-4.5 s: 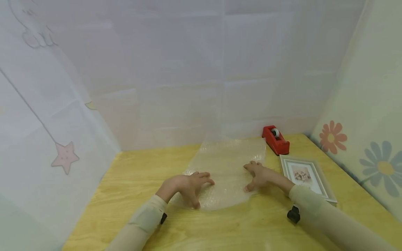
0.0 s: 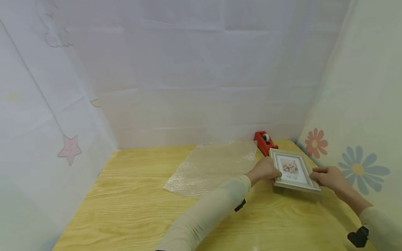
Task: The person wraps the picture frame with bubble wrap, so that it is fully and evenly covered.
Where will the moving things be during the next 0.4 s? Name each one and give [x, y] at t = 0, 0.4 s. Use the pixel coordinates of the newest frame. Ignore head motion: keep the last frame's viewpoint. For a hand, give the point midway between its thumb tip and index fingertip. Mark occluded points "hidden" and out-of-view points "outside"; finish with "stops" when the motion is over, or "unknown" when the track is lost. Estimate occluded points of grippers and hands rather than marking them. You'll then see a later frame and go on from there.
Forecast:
white picture frame: [291, 169] [283, 158]
left hand: [272, 175] [264, 170]
right hand: [306, 172] [297, 158]

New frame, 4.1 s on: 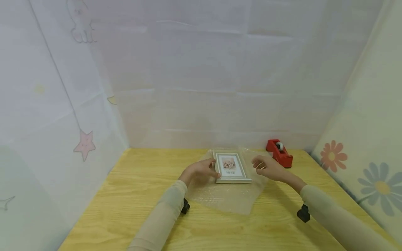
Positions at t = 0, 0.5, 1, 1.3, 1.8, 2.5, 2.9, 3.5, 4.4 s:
clear bubble wrap sheet: [229, 186] [229, 186] [229, 186] [228, 186] [229, 185] [228, 180] [229, 175] [228, 169] [227, 168]
left hand: [213, 167] [213, 170] [213, 168] [213, 166] [213, 166] [213, 166] [212, 163] [211, 158] [214, 159]
right hand: [249, 168] [247, 192] [242, 197] [241, 197] [240, 196] [240, 188] [241, 181] [236, 168] [235, 167]

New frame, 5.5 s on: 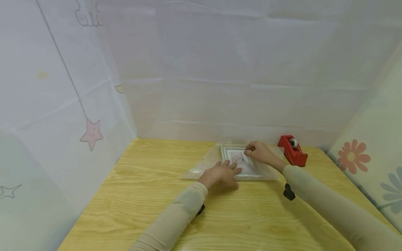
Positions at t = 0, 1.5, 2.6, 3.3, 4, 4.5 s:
left hand: [236, 178] [233, 185] [231, 169] [228, 157] stops
right hand: [240, 152] [229, 145] [229, 161] [228, 160] [253, 153] [278, 165]

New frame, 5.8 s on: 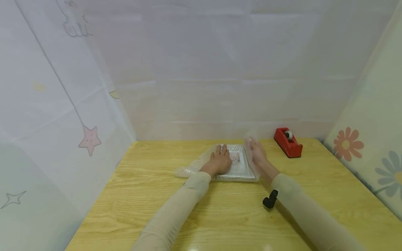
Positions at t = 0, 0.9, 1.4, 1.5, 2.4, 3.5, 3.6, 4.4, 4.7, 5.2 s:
left hand: [224, 154] [221, 149] [218, 152] [219, 153] [217, 153] [190, 164] [191, 164] [211, 150] [215, 151] [220, 149]
right hand: [245, 140] [226, 147] [223, 151] [222, 152] [222, 157] stops

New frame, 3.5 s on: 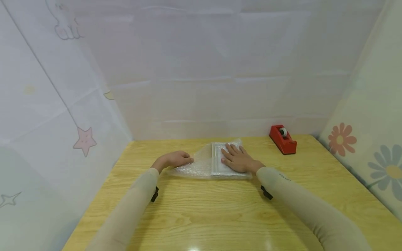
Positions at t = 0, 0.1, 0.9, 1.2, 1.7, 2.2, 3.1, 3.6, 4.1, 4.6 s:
clear bubble wrap sheet: [215, 162] [215, 163] [224, 162] [226, 162] [228, 162] stops
left hand: [185, 162] [186, 163] [205, 149] [209, 150] [215, 148] [209, 154] [222, 162] [230, 168] [235, 170] [235, 173]

